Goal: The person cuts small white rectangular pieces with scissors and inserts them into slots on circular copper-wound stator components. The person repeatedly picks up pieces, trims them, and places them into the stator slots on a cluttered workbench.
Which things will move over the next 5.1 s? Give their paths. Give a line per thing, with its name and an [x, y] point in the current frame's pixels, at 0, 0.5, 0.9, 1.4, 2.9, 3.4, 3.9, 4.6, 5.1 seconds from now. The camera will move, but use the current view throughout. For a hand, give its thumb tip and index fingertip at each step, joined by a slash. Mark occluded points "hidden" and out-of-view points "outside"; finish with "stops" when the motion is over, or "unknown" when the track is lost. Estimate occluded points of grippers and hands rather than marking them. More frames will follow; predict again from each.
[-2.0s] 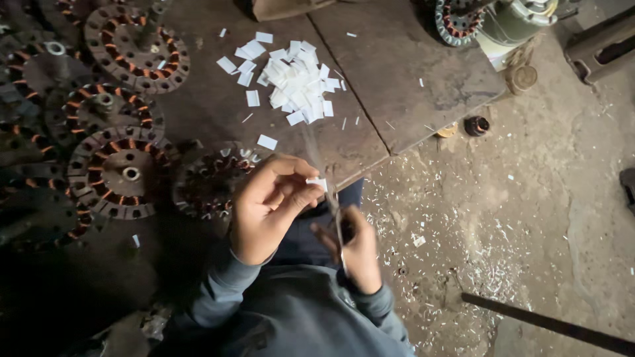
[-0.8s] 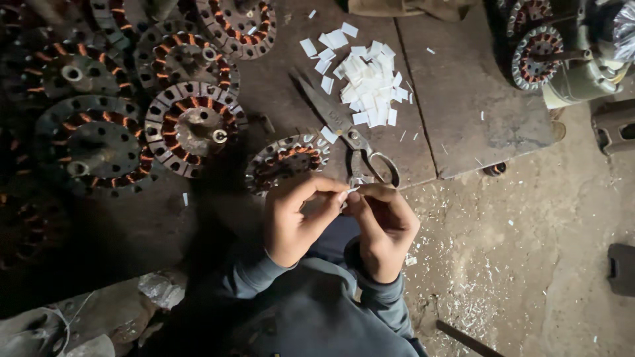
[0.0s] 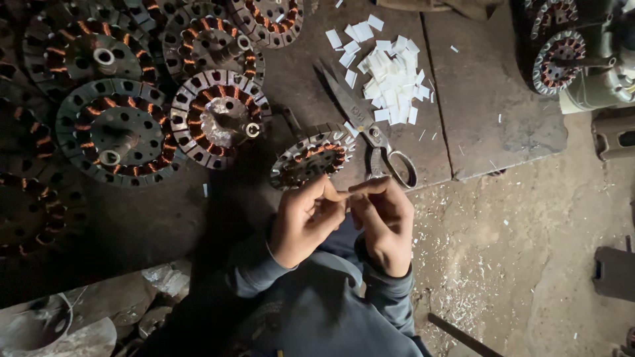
large metal scissors: [373, 134] [373, 134] [373, 134] [373, 134] [373, 134] [373, 134] [373, 134] [373, 132] [389, 141]
copper-wound stator with white slot inserts: [313, 159] [313, 159] [313, 159] [318, 157] [322, 180] [323, 182] [326, 188] [328, 159] [340, 141]
small white rectangular piece: [347, 195] [328, 195] [326, 153] [323, 144] [333, 188] [330, 186] hidden hidden hidden
left hand: [345, 207]/[338, 205] [329, 199]/[311, 200] [305, 167]/[309, 149] [296, 166]/[307, 133] [322, 187]/[323, 161] [322, 188]/[318, 167] [328, 201]/[330, 180] [327, 137]/[329, 116] [376, 204]/[382, 179]
right hand: [357, 192]/[354, 191] [335, 199]/[334, 192] [332, 164]/[340, 156] [335, 158]/[339, 148] [336, 188]/[350, 168] [331, 191]/[344, 176] [340, 206]/[352, 192] [389, 179]/[399, 147] [435, 157]/[413, 147]

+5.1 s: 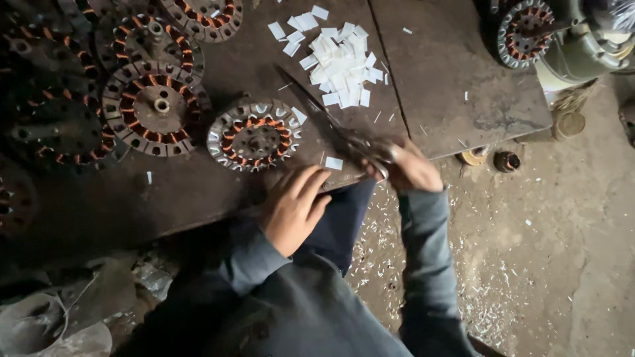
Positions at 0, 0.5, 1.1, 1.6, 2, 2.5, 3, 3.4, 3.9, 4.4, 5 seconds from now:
large metal scissors: [345, 139] [352, 219] [342, 207] [344, 215] [344, 213] [352, 215] [337, 227] [333, 227] [334, 227] [335, 224] [345, 133]
small white rectangular piece: [334, 163] [337, 168] [339, 174] [343, 181] [345, 181] [358, 180] [336, 146] [322, 143] [346, 170] [323, 149] [310, 174]
left hand: [329, 198]/[330, 173] [338, 180]/[342, 172] [332, 181]/[335, 174] [340, 186]/[342, 181] [348, 186]/[348, 178] [350, 180]/[342, 178] [327, 147]/[334, 138] [321, 150]/[332, 133] [337, 183]/[349, 164] [317, 160]/[321, 139] [304, 187]/[299, 178]
right hand: [388, 148]/[367, 141] [332, 254]/[333, 235] [316, 229]/[332, 216] [329, 235]/[332, 214] [328, 227]/[329, 223] [330, 242]/[339, 243] [326, 265]/[329, 247] [323, 261]/[327, 253] [313, 256]/[324, 248] [318, 265]/[334, 261] [360, 174]/[368, 154]

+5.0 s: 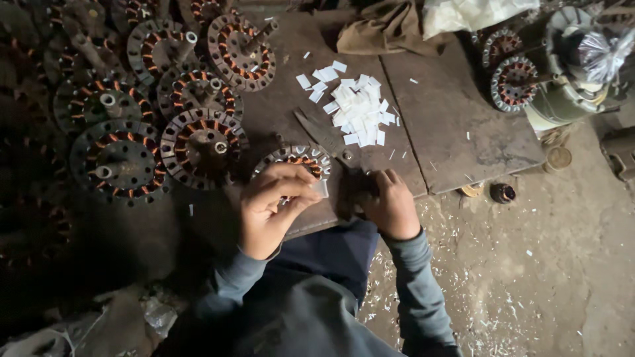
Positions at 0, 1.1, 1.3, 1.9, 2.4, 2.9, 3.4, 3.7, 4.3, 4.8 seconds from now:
copper-wound stator with white slot inserts: [292, 170] [292, 170] [292, 170] [274, 170] [306, 175] [321, 177] [319, 177] [308, 188] [305, 203] [311, 215]
small white rectangular piece: [320, 187] [292, 199] [284, 206] [286, 157] [304, 166] [324, 176] [317, 182] [312, 186] hidden hidden
left hand: [315, 199]/[312, 190] [287, 212]/[284, 209] [283, 213]/[277, 210] [260, 175]/[250, 148] [284, 193]/[289, 163] [303, 194]/[308, 166] [294, 198]/[305, 165] [298, 196]/[294, 171] [301, 205]/[295, 184] [309, 222]/[303, 198]
right hand: [361, 192]/[368, 174] [301, 204]/[297, 200] [291, 201]/[287, 199] [287, 164]/[295, 159] [313, 176]/[316, 169] [332, 183]/[339, 175] [328, 184]/[327, 177] [319, 194]/[336, 173] [317, 202]/[327, 186] [317, 220]/[324, 201]

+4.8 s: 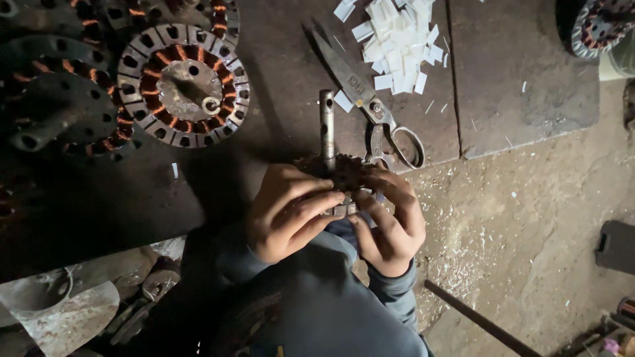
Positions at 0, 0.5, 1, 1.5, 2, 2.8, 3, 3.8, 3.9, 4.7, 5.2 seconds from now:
large metal scissors: [375, 108] [375, 108] [375, 108] [375, 108] [375, 108] [375, 108] [387, 108] [385, 179] [376, 188] [355, 194] [353, 198]
copper-wound stator with white slot inserts: [335, 193] [339, 195] [334, 195] [336, 178] [334, 180] [308, 150] [303, 161] [297, 160] stops
small white rectangular piece: [343, 100] [343, 100] [343, 100] [343, 100] [343, 100] [343, 100] [343, 100] hidden hidden [394, 159] [399, 164]
left hand: [336, 214]/[337, 193] [342, 221]/[353, 189] [331, 192]/[335, 182] [315, 193]/[303, 169] [334, 191]/[335, 166] [315, 136]/[315, 110] [300, 142]/[301, 113] [366, 100]/[372, 62] [370, 104]/[370, 74] [388, 163]/[397, 153] [393, 170]/[396, 161]
right hand: [347, 212]/[362, 194] [351, 210]/[365, 198] [348, 218]/[357, 205] [348, 196]/[364, 180] [344, 186]/[358, 170] [381, 154]/[401, 127] [396, 178]/[405, 155] [386, 217]/[374, 210] [378, 213]/[360, 224] [330, 217]/[343, 202] [337, 215]/[341, 203]

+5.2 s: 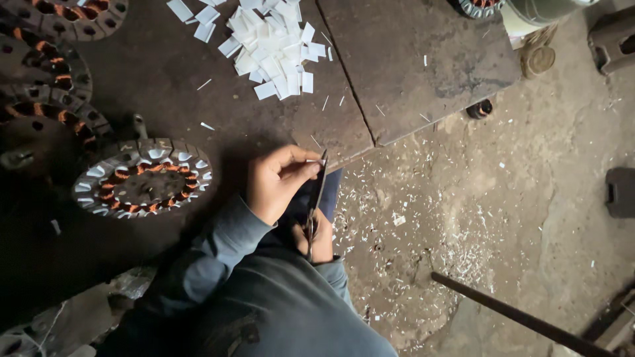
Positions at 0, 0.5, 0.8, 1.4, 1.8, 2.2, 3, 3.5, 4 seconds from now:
large metal scissors: [314, 206] [315, 219] [310, 212] [311, 206] [302, 217] [303, 219] [307, 214] [299, 221] [308, 206]
small white rectangular piece: [316, 163] [322, 175] [324, 163] [313, 154] [314, 153] [317, 157] [311, 160] [313, 162] [286, 155]
left hand: [314, 169]/[316, 161] [322, 177]/[323, 169] [324, 170]/[326, 161] [321, 166]/[320, 158] [309, 159]/[313, 146] [307, 168]/[308, 151] [309, 169]/[309, 157] [302, 172]/[303, 159] [287, 168]/[287, 153]
right hand: [295, 226]/[298, 213] [289, 234]/[296, 229] [284, 230]/[290, 222] [283, 226]/[296, 223] [278, 248]/[292, 240] [285, 247]/[290, 241] [280, 242]/[290, 237] [277, 246]/[289, 243] [288, 227]/[304, 237]

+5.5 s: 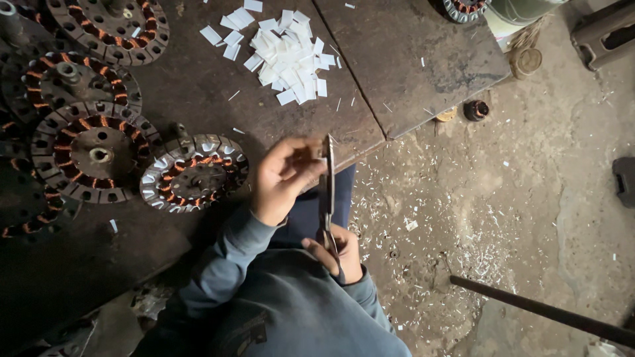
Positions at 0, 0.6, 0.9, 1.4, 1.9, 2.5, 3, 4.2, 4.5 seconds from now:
large metal scissors: [326, 218] [275, 124] [268, 128] stops
copper-wound stator with white slot inserts: [195, 174] [195, 174] [195, 174] [195, 174] [195, 174] [195, 174] [198, 168] [213, 182] [203, 179]
small white rectangular piece: [323, 159] [289, 183] [295, 182] [305, 193] [298, 200] [239, 204] hidden [254, 182] [269, 187]
left hand: [321, 168]/[316, 144] [283, 192]/[274, 171] [288, 198]/[282, 189] [295, 200]/[293, 195] [295, 210]/[291, 210] [237, 210]/[230, 203] [182, 162]/[172, 132] [213, 192]/[206, 162] [192, 170]/[180, 149]
right hand: [308, 243]/[327, 250] [308, 168]/[309, 138] [305, 191]/[304, 184] [319, 200]/[316, 194] [311, 202]/[310, 200] [242, 212]/[245, 200] [215, 159]/[219, 152] [260, 188]/[258, 177] [285, 182]/[279, 180]

